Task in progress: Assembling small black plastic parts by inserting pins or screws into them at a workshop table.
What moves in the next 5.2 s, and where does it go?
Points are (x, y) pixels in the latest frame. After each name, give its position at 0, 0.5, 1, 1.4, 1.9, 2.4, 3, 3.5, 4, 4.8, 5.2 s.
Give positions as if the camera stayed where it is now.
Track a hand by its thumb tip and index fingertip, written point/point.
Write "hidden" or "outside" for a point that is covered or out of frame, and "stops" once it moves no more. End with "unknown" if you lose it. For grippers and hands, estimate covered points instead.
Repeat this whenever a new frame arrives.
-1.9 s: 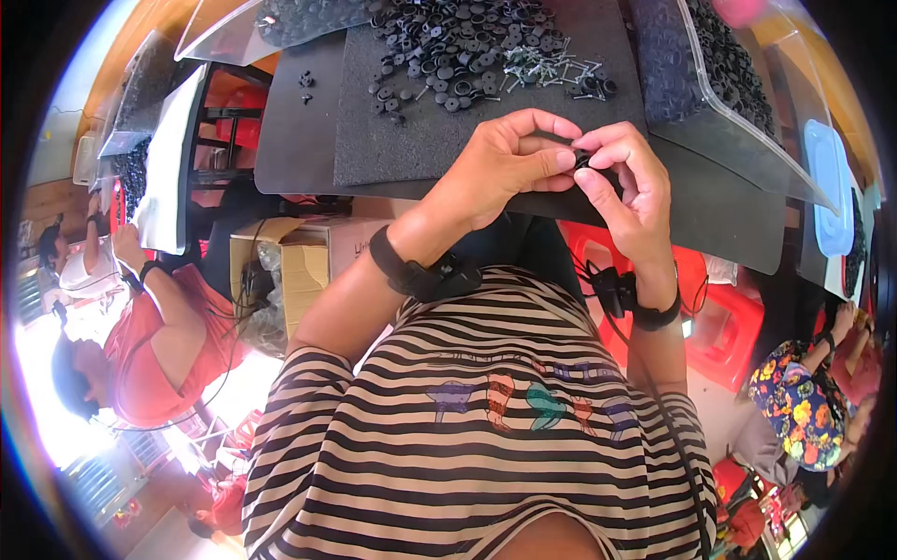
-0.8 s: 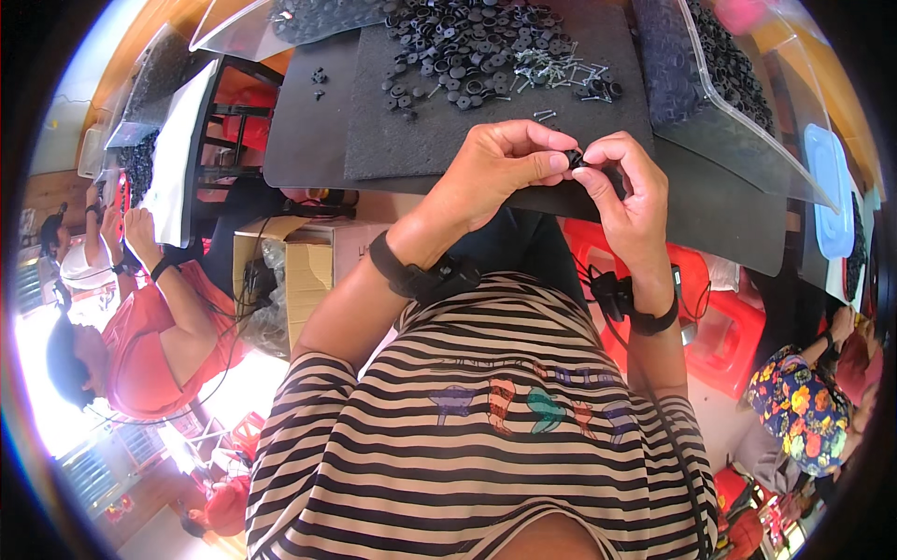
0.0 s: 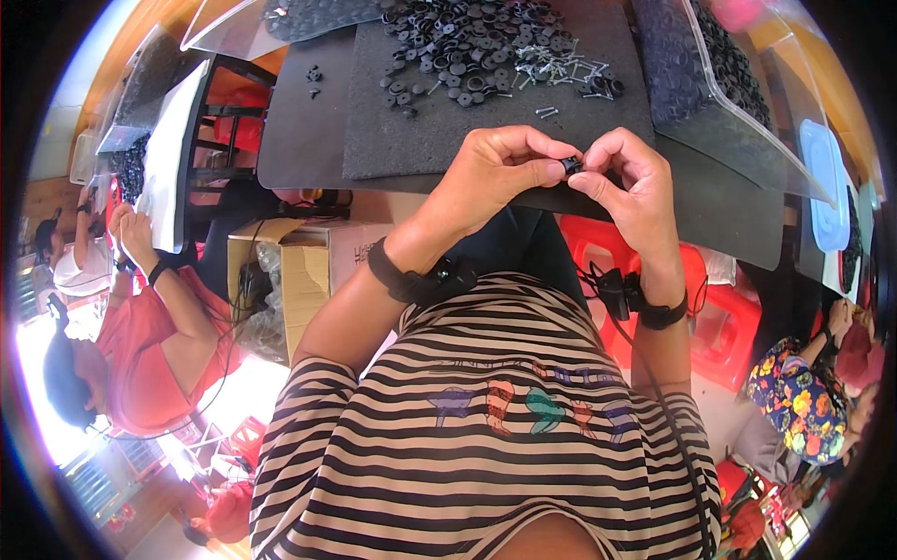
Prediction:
left hand: (558, 168)/(567, 156) (556, 169)/(564, 158) (553, 170)/(562, 156) (547, 168)/(559, 156) (547, 167)/(560, 154) (548, 170)/(563, 155) (545, 168)/(561, 154) (548, 167)/(563, 158) (549, 168)/(564, 160) (548, 165)/(548, 146) (546, 154)/(544, 132)
right hand: (571, 176)/(591, 172) (566, 181)/(586, 171) (563, 180)/(578, 172) (565, 187)/(580, 180) (566, 183)/(578, 179) (560, 182)/(578, 176) (556, 182)/(575, 168) (551, 188)/(571, 169) (553, 187)/(575, 175) (550, 180)/(572, 168) (553, 183)/(569, 175)

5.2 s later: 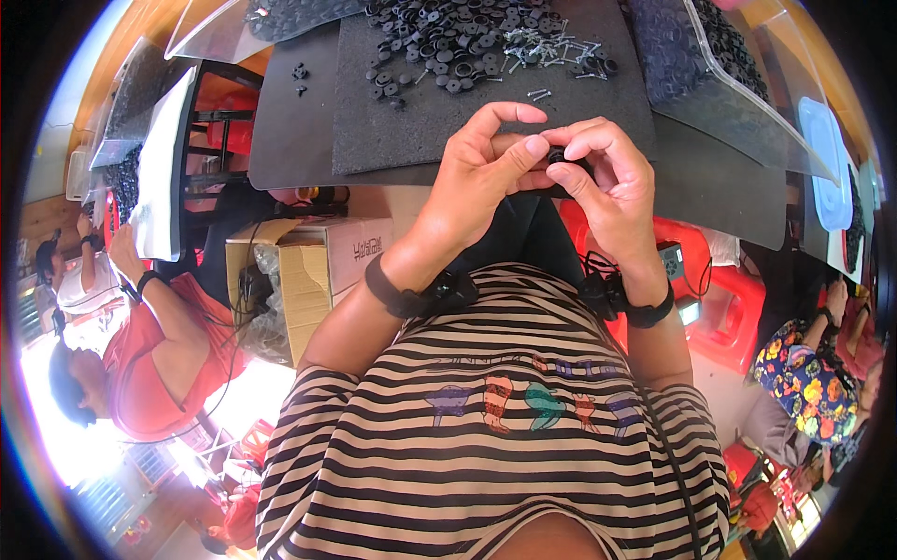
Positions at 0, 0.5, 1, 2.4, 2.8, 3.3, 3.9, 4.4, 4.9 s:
small black plastic wheel assembly: (556, 154) (558, 147) (558, 155) (551, 180) (550, 194) (546, 201) (547, 188) (544, 182) (541, 185)
left hand: (540, 139)/(537, 116) (543, 142)/(544, 116) (540, 150)/(539, 115) (533, 176)/(525, 145) (524, 179)/(525, 145) (523, 195)/(527, 155) (516, 184)/(536, 156) (517, 182)/(533, 161) (520, 181)/(533, 168)
right hand: (549, 168)/(565, 159) (551, 163)/(567, 151) (551, 169)/(569, 153) (530, 206)/(536, 157) (532, 209)/(536, 174) (527, 218)/(530, 182) (529, 209)/(564, 193) (533, 198)/(559, 192) (531, 199)/(554, 193)

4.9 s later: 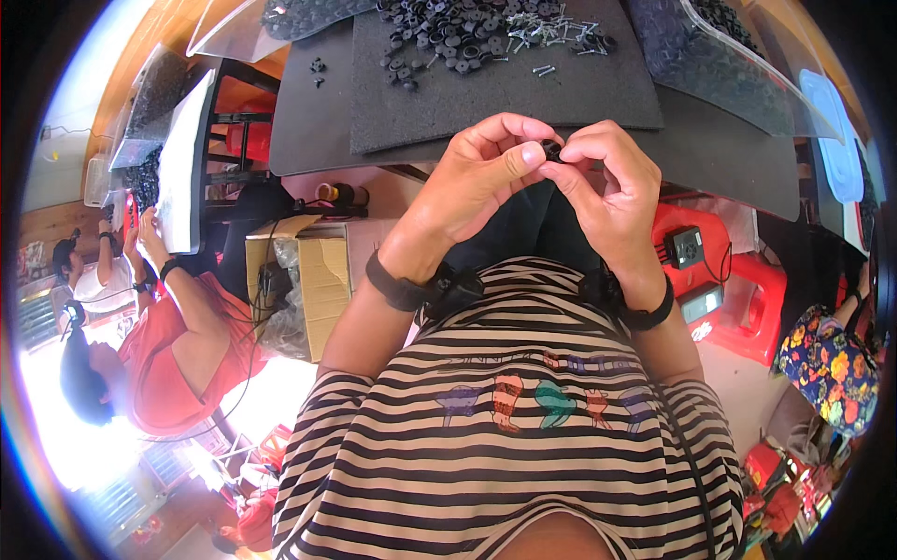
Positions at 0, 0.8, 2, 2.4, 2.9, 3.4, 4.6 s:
small black plastic wheel assembly: (551, 150) (557, 154) (552, 150) (552, 153) (554, 158) (555, 158) (555, 174)
left hand: (531, 148)/(543, 136) (540, 161)/(548, 143) (523, 141)/(542, 129) (526, 146)/(546, 133) (529, 152)/(549, 140) (532, 155)/(548, 144) (542, 171)/(540, 144)

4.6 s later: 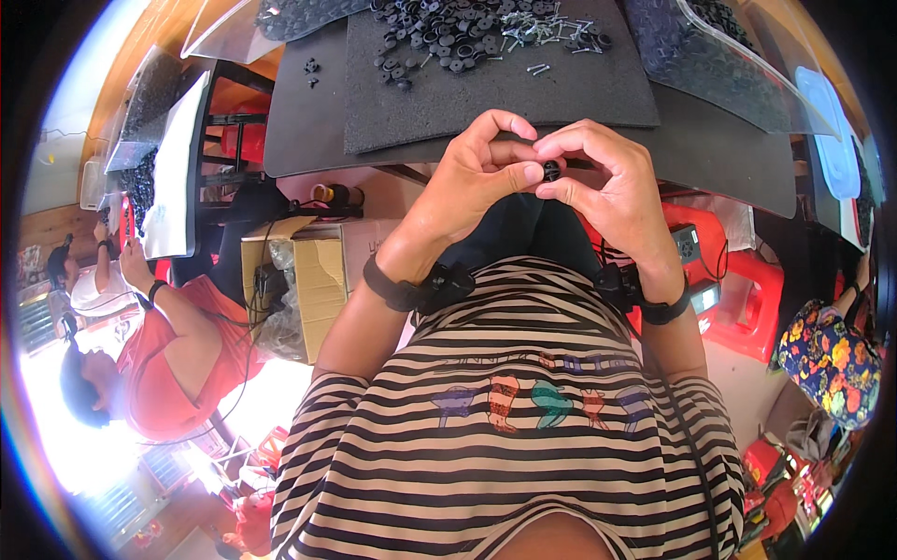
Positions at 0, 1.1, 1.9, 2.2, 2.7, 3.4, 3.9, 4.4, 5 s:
small black plastic wheel assembly: (551, 171) (543, 173) (541, 143) (539, 137) (543, 140) (543, 138) (563, 141) hidden hidden
left hand: (538, 168)/(535, 141) (529, 176)/(522, 135) (544, 171)/(543, 105) (542, 162)/(537, 99) (522, 140)/(514, 90) (518, 130)/(523, 91) (528, 133)/(541, 106) outside (408, 93)/(401, 77)
right hand: (541, 188)/(553, 155) (533, 189)/(543, 162) (539, 151)/(550, 130) (539, 146)/(548, 126) (534, 153)/(539, 124) (532, 153)/(542, 124) (543, 150)/(559, 132) (552, 110)/(555, 49) (562, 88)/(559, 57)

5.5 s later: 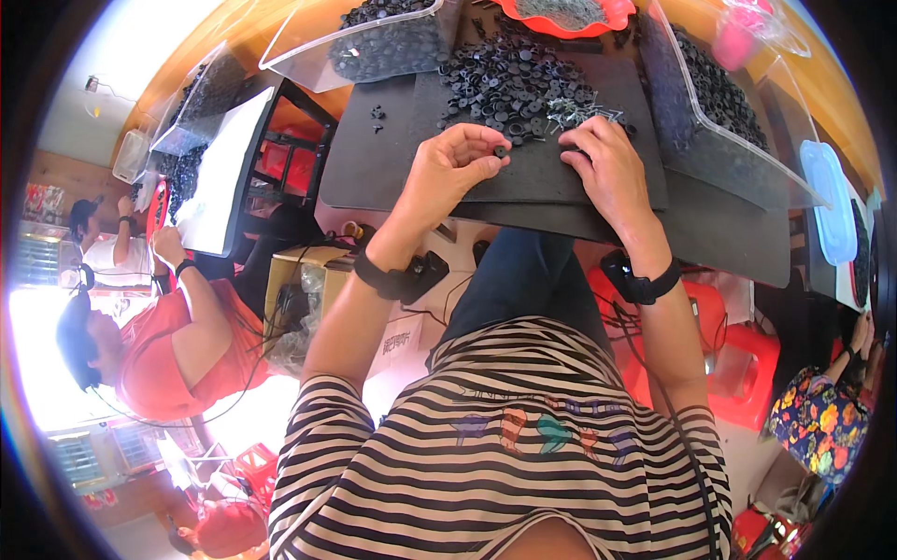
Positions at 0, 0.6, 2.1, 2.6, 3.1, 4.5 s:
black plastic wheel disc: (500, 151) (551, 160) (551, 156) (553, 159) (555, 161) hidden
left hand: (499, 163)/(501, 142) (550, 167)/(554, 151) (549, 163)/(551, 146) (550, 168)/(555, 149) (551, 168)/(556, 147) (558, 181)/(561, 145)
right hand: (569, 152)/(571, 141) (584, 146)/(584, 136) (605, 156)/(605, 152) (584, 151)/(583, 150) (579, 151)/(581, 147) (570, 169)/(563, 156)

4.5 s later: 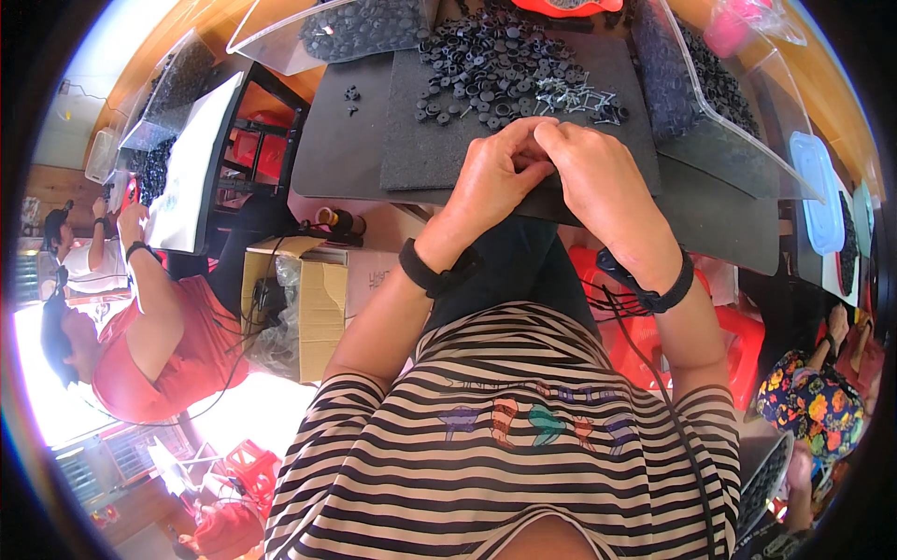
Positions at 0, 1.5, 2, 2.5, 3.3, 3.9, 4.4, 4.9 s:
black plastic wheel housing: hidden hidden (501, 117) (481, 107) (543, 134) (542, 138) (548, 142) (550, 147)
left hand: (547, 164)/(550, 127) (496, 120)/(501, 98) (506, 126)/(505, 110) (492, 114)/(488, 98) (522, 134)/(534, 118) (528, 141)/(540, 123) (535, 150)/(544, 130) (536, 152)/(546, 133)
right hand: (561, 152)/(554, 139) (576, 126)/(579, 130) (567, 137)/(575, 138) (573, 140)/(574, 130) (563, 150)/(567, 132) (562, 152)/(568, 136) (566, 157)/(570, 141) (563, 161)/(572, 150)

